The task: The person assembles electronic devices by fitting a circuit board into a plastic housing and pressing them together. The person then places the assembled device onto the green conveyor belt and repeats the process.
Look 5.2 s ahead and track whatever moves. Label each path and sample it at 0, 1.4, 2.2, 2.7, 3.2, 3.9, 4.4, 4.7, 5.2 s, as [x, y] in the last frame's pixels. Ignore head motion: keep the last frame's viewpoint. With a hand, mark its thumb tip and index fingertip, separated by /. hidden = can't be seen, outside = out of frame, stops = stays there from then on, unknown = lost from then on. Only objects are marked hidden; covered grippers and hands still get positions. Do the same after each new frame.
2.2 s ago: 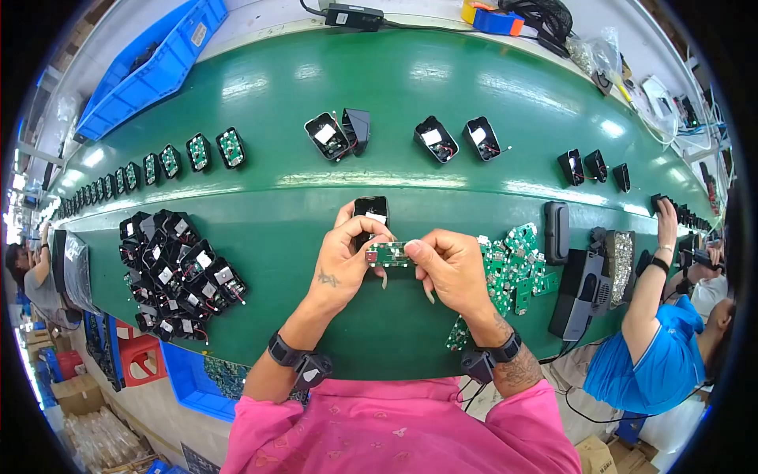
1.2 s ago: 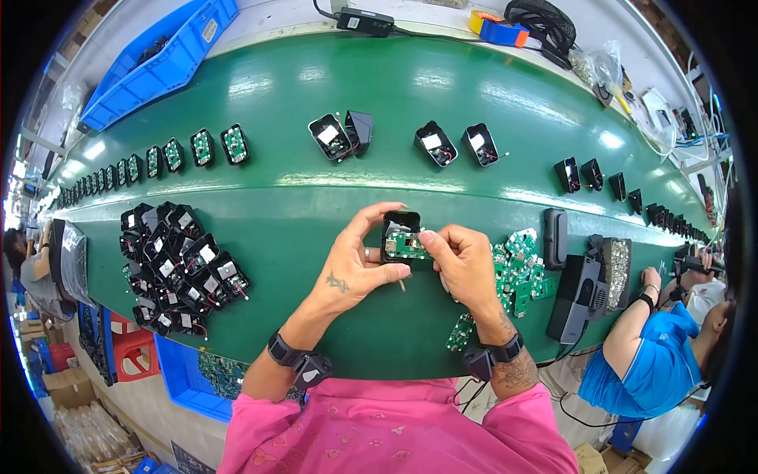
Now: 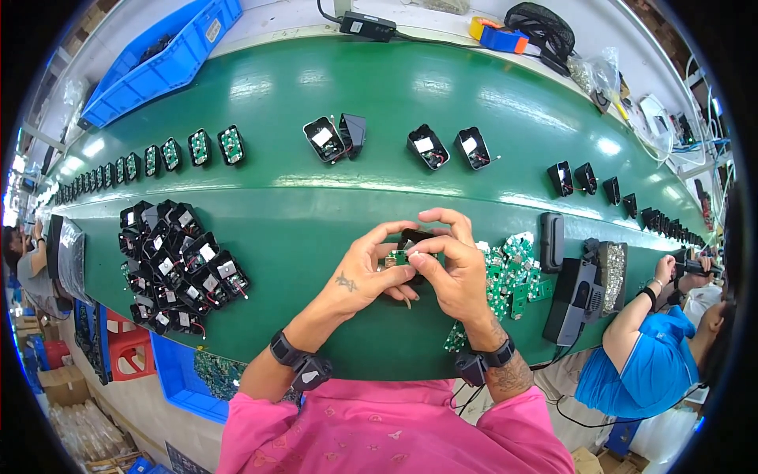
black plastic housing: [415, 246] [399, 233] [403, 238] [386, 226] [389, 228] [390, 240] [401, 242] [406, 243] [418, 251]
green circuit board: [403, 257] [399, 250] [399, 255] [387, 240] [386, 247] [396, 263] [402, 252] [407, 246] [418, 252]
left hand: [415, 269]/[414, 229] [393, 260]/[400, 215] [390, 264]/[409, 226] [393, 252]/[381, 203] [397, 268]/[390, 209] [389, 262]/[391, 219] [384, 255]/[396, 213] [395, 247]/[395, 214] [406, 244]/[406, 230]
right hand: [412, 259]/[409, 248] [409, 263]/[412, 263] [408, 268]/[412, 265] [425, 243]/[431, 240] [414, 251]/[413, 248] [414, 265]/[423, 281] [409, 256]/[419, 265] [413, 251]/[423, 263] [416, 248]/[416, 210]

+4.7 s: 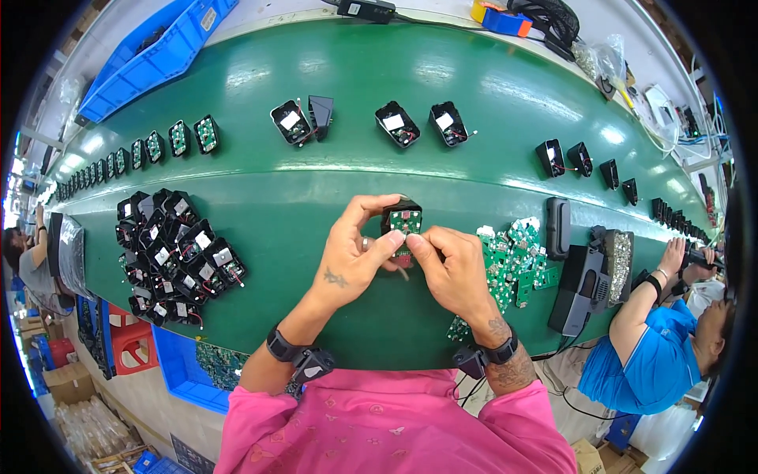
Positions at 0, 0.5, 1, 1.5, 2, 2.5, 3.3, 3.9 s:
black plastic housing: [403, 228] [417, 236] [303, 207] [232, 132] [203, 138] stops
green circuit board: [404, 231] [417, 237] [305, 207] [232, 130] [203, 136] stops
black plastic housing: [291, 122] [291, 122] [291, 122] [291, 122] [272, 128] [318, 194] [366, 207] [366, 212]
green circuit board: hidden hidden hidden hidden hidden [455, 234] [412, 232] [411, 227]
left hand: [395, 233]/[395, 198] [406, 229]/[406, 215] [326, 172]/[329, 159] [227, 124]/[217, 107] [292, 139]/[269, 98] [351, 187]/[353, 171] [390, 237]/[391, 230] [398, 236]/[396, 230]
right hand: [413, 236]/[424, 250] [417, 233]/[417, 193] [422, 226]/[419, 201] [472, 314]/[508, 261] [439, 311]/[467, 256] [463, 242]/[469, 232] [419, 225]/[411, 225] [414, 227]/[405, 215]

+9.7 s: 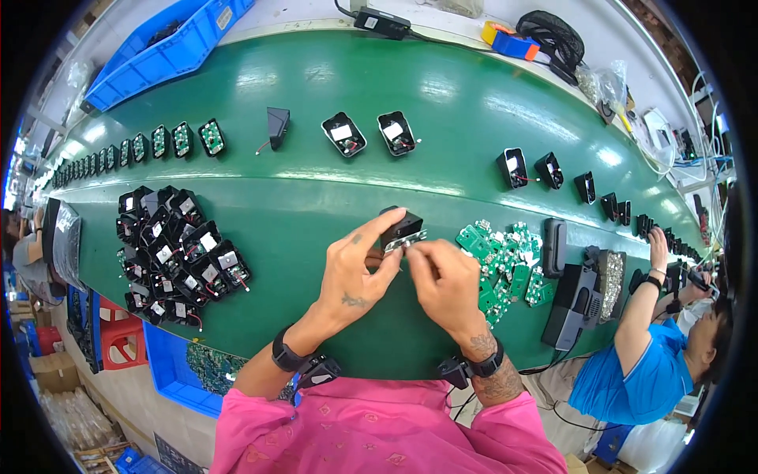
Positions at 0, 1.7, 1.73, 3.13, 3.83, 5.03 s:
black plastic housing: [402, 228] [404, 239] [405, 239] [212, 142] hidden [239, 132]
green circuit board: [405, 241] [402, 254] [402, 254] [211, 139] hidden [237, 130]
black plastic housing: [277, 126] [277, 126] [277, 126] [277, 126] [255, 129] [406, 233]
left hand: [394, 251]/[402, 209] [386, 250]/[402, 204] [386, 250]/[402, 204] [222, 129]/[227, 116] [261, 143]/[261, 102] [414, 268]/[424, 221]
right hand: [416, 250]/[420, 249] [414, 250]/[421, 260] [415, 249]/[422, 260] [292, 259]/[294, 232] [496, 286]/[501, 277] [433, 288]/[434, 293]

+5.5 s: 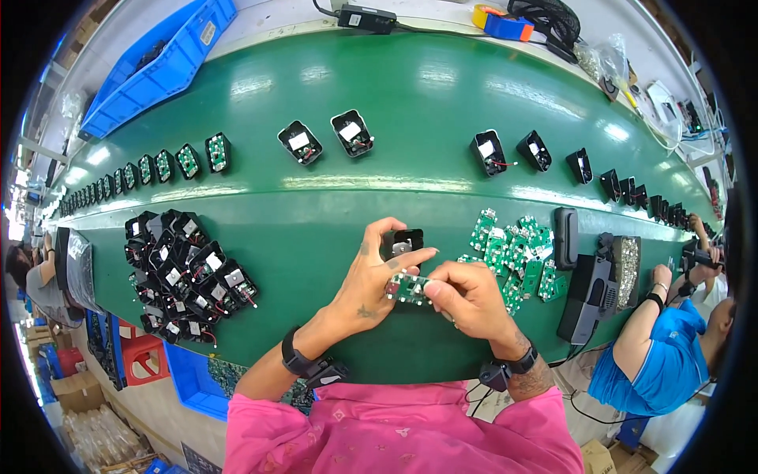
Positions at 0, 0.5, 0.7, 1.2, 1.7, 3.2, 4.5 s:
black plastic housing: [403, 250] [406, 270] [400, 262] [416, 257] [426, 264] [409, 241] [403, 232]
green circuit board: [410, 288] [415, 272] [415, 279] [415, 272] [417, 276] [414, 258] [409, 249]
left hand: [413, 271]/[432, 255] [426, 306]/[419, 233] [420, 300]/[403, 226] [411, 278]/[417, 229] [420, 284]/[424, 240] [410, 263]/[399, 219] [403, 256]/[395, 214]
right hand: [424, 289]/[431, 298] [429, 269]/[438, 283] [426, 274]/[438, 288] [438, 261]/[436, 254] [428, 275]/[416, 266] [422, 276]/[425, 274] [431, 259]/[438, 259]

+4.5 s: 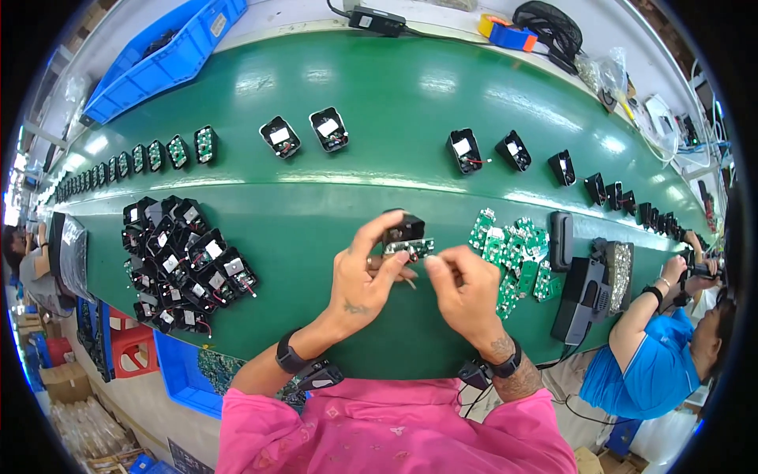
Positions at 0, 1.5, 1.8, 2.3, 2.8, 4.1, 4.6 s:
black plastic housing: [404, 232] [413, 247] [411, 250] [411, 203] [376, 151] stops
green circuit board: [410, 249] [412, 253] [411, 252] [411, 200] [376, 149] stops
black plastic housing: [280, 136] [280, 136] [280, 136] [280, 136] [308, 148] [393, 243] [392, 247]
green circuit board: hidden hidden hidden hidden hidden [450, 359] [470, 359]
left hand: [403, 256]/[397, 215] [405, 250]/[408, 228] [405, 247]/[407, 229] [349, 185]/[331, 147] [325, 172]/[294, 130] [377, 241]/[384, 252] [391, 244]/[395, 257]
right hand: [431, 261]/[437, 261] [421, 253]/[431, 256] [418, 251]/[417, 223] [419, 197]/[417, 175] [399, 195]/[410, 171] [448, 385]/[440, 367] [476, 377]/[467, 370]

